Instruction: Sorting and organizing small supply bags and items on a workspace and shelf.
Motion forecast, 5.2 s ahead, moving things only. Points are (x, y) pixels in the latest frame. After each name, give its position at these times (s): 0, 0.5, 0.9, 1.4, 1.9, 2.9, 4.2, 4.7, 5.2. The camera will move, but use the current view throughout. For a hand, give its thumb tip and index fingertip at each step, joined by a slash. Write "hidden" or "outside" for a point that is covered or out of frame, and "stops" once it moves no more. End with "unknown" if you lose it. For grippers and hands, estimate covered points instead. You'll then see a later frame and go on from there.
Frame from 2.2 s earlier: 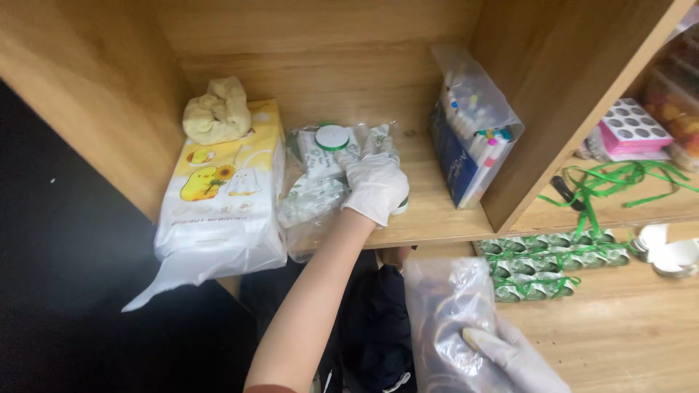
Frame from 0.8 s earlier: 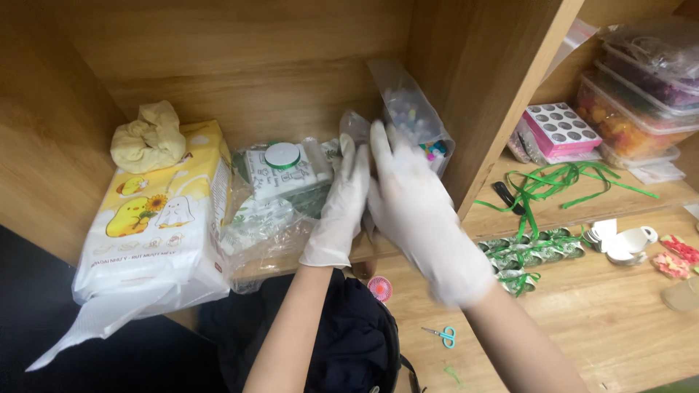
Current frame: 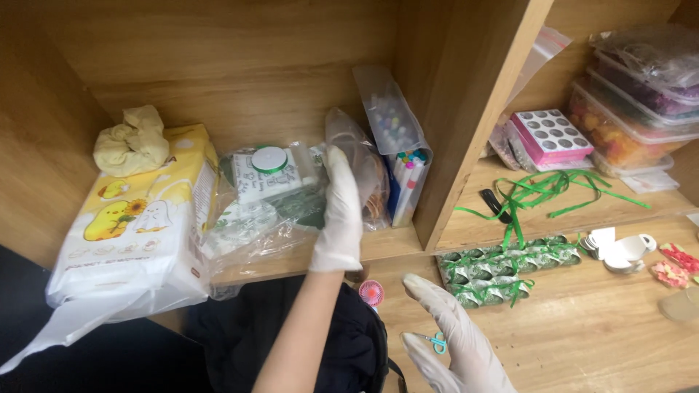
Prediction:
clear bag of green patterned paper boxes and ribbon: (268, 207) (268, 207) (268, 207) (268, 207) (268, 207) (290, 199) (285, 214) (292, 200) (285, 182)
white spool of green ribbon: (269, 159) (269, 159) (269, 159) (269, 159) (269, 159) (269, 159) (171, 181) (146, 210) (146, 210)
left hand: (336, 150)/(326, 145) (368, 168)/(357, 143) (342, 186)/(329, 153) (343, 195)/(340, 172) (338, 219)/(327, 190) (283, 175)/(244, 188) (208, 182)/(157, 167) (272, 175)/(249, 182) (277, 162)/(282, 152)
right hand: (405, 342)/(411, 286) (418, 340)/(418, 291) (422, 326)/(427, 284) (354, 262)/(359, 211) (347, 254)/(360, 203) (348, 253)/(367, 207) (361, 274)/(382, 218) (305, 218)/(305, 174) (322, 211)/(324, 182)

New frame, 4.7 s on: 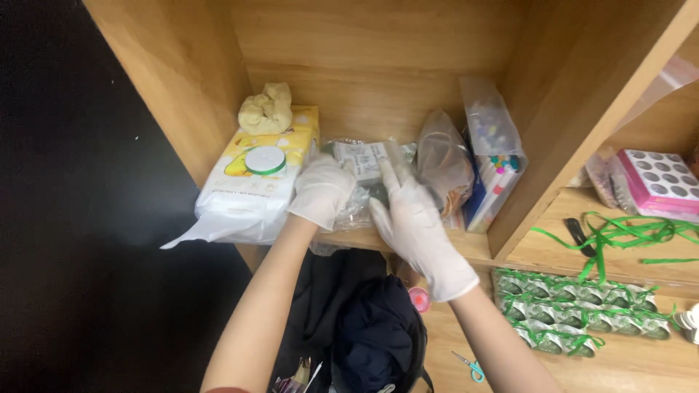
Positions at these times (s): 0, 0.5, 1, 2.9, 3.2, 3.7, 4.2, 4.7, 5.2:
clear bag of dried orange slices: (444, 166) (444, 166) (444, 166) (431, 158) (416, 153) (410, 154) (413, 162) (416, 161) (417, 159)
clear case of colored markers: (494, 156) (494, 156) (494, 156) (479, 152) (462, 153) (449, 152) (457, 159) stops
clear bag of green patterned paper boxes and ribbon: (366, 186) (364, 168) (345, 185) (636, 306) (534, 218) (489, 169) (498, 184) stops
left hand: (352, 161)/(330, 165) (361, 149)/(366, 143) (323, 181)/(309, 154) (498, 204)/(465, 146) (455, 204)/(443, 151) (457, 224)/(414, 147) (449, 235)/(431, 156) (440, 231)/(424, 158) (442, 231)/(422, 158)
right hand: (375, 202)/(385, 163) (391, 199)/(398, 175) (426, 209)/(417, 180) outside (510, 266)/(551, 256) (460, 209)/(560, 210) (481, 225)/(502, 239) (442, 272)/(496, 231) (480, 281)/(511, 272)

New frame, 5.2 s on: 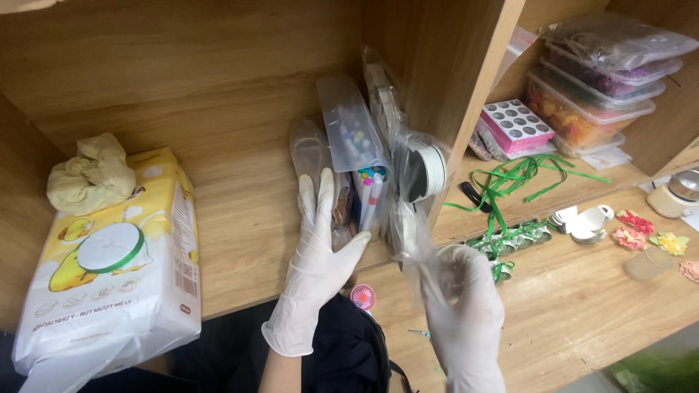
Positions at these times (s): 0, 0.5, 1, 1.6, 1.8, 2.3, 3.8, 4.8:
clear bag of dried orange slices: (319, 172) (320, 175) (326, 184) (333, 200) (333, 200) (343, 182) (325, 196) (326, 186)
clear case of colored markers: (359, 158) (355, 151) (362, 160) (362, 160) (362, 160) (369, 157) (379, 151) (377, 147)
clear bag of green patterned paper boxes and ribbon: (402, 169) (390, 132) (405, 142) stops
left hand: (369, 236)/(323, 169) (371, 235)/(325, 169) (321, 210)/(309, 177) (302, 188)/(282, 174) (322, 194)/(288, 173) (367, 198)/(316, 148) (353, 206)/(294, 166) (339, 170)/(329, 141)
right hand: (420, 272)/(443, 254) (383, 230)/(400, 186) (424, 315)/(445, 272) (511, 307)/(528, 275) (525, 300)/(537, 272) (433, 317)/(434, 284) (361, 231)/(379, 174) (362, 229)/(377, 177)

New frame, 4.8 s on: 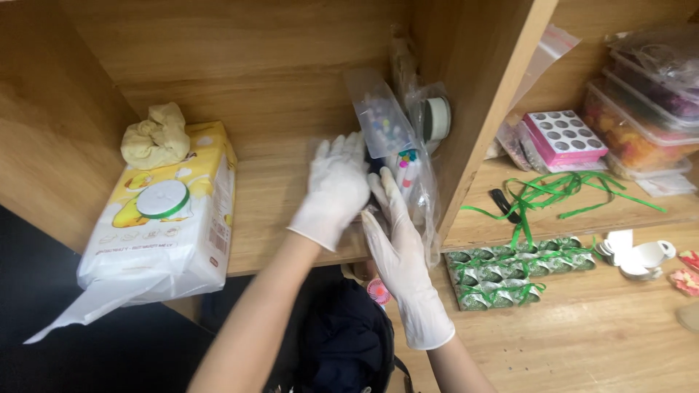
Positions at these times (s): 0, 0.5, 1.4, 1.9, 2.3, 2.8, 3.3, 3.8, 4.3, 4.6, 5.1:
clear bag of dried orange slices: (345, 175) (338, 175) (321, 183) (321, 183) (321, 183) (321, 183) (321, 183) (321, 183) (321, 183) (321, 183) hidden
clear case of colored markers: (391, 140) (393, 138) (388, 136) (385, 144) (386, 143) (368, 147) (364, 150) (361, 148) (356, 153) (356, 153) hidden
zip bag of dark dried flower buds: (535, 71) (535, 71) (535, 71) (535, 71) (535, 71) (535, 71) (547, 86) (655, 131) (691, 350) outside (626, 359)
left hand: (360, 161)/(355, 133) (359, 166)/(348, 134) (386, 180)/(369, 130) (413, 201)/(388, 145) (413, 204)/(381, 134) (404, 215)/(364, 139) (405, 228)/(364, 158) (399, 233)/(356, 162) unknown
right hand: (365, 217)/(388, 169) (367, 219)/(388, 171) (371, 246)/(390, 205) (417, 312)/(408, 284) (428, 310)/(421, 281) (500, 297)/(491, 272) (488, 153)/(525, 108) outside outside outside outside

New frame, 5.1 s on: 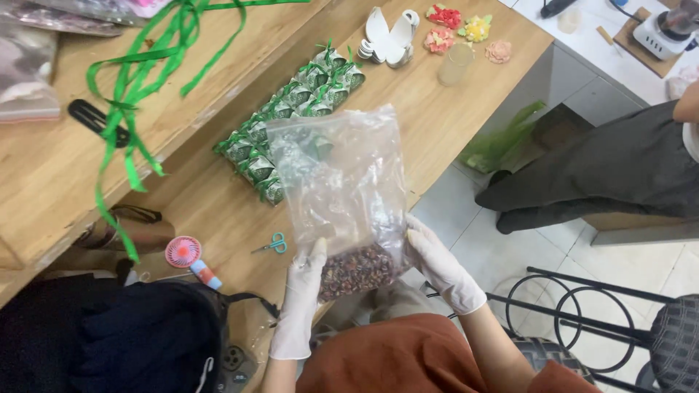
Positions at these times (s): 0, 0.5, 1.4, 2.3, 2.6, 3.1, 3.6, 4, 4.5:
zip bag of dark dried flower buds: (344, 205) (346, 169) (369, 186) (360, 190) (370, 185) (373, 189) (385, 194) stops
left hand: (322, 247)/(327, 244) (319, 227)/(324, 226) (345, 216)/(349, 215) (346, 197)/(353, 189) (354, 177)/(332, 175) (370, 183)/(374, 195) stops
right hand: (404, 234)/(383, 225) (421, 216)/(420, 217) (418, 187)/(407, 185) (396, 188)/(389, 179) (389, 192)/(394, 193) (381, 204)/(394, 207) (390, 193)/(379, 198) (392, 198)/(382, 200) (388, 198)/(384, 204)

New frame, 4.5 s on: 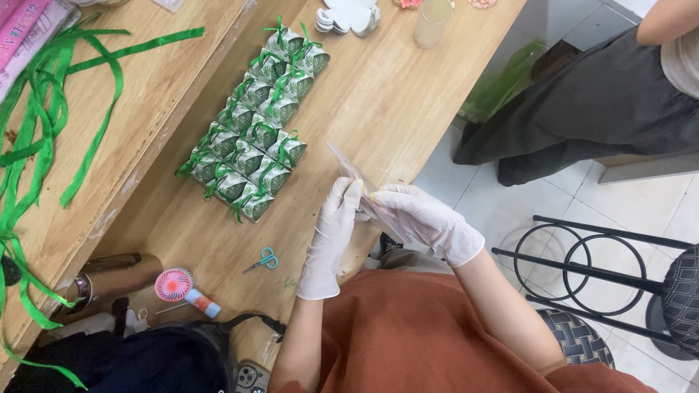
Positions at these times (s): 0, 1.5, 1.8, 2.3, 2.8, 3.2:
zip bag of dark dried flower buds: (369, 199) (396, 208) (387, 215) (389, 199) (366, 194) (367, 217)
left hand: (357, 185)/(365, 193) (384, 193)/(383, 205) (376, 194)/(378, 208) (370, 189)/(367, 204) (342, 226)/(294, 160) (337, 245)/(344, 225)
right hand: (378, 196)/(374, 202) (401, 185)/(394, 204) (386, 207)/(389, 216) (406, 177)/(395, 190) (395, 203)/(388, 197) (377, 170)/(384, 188)

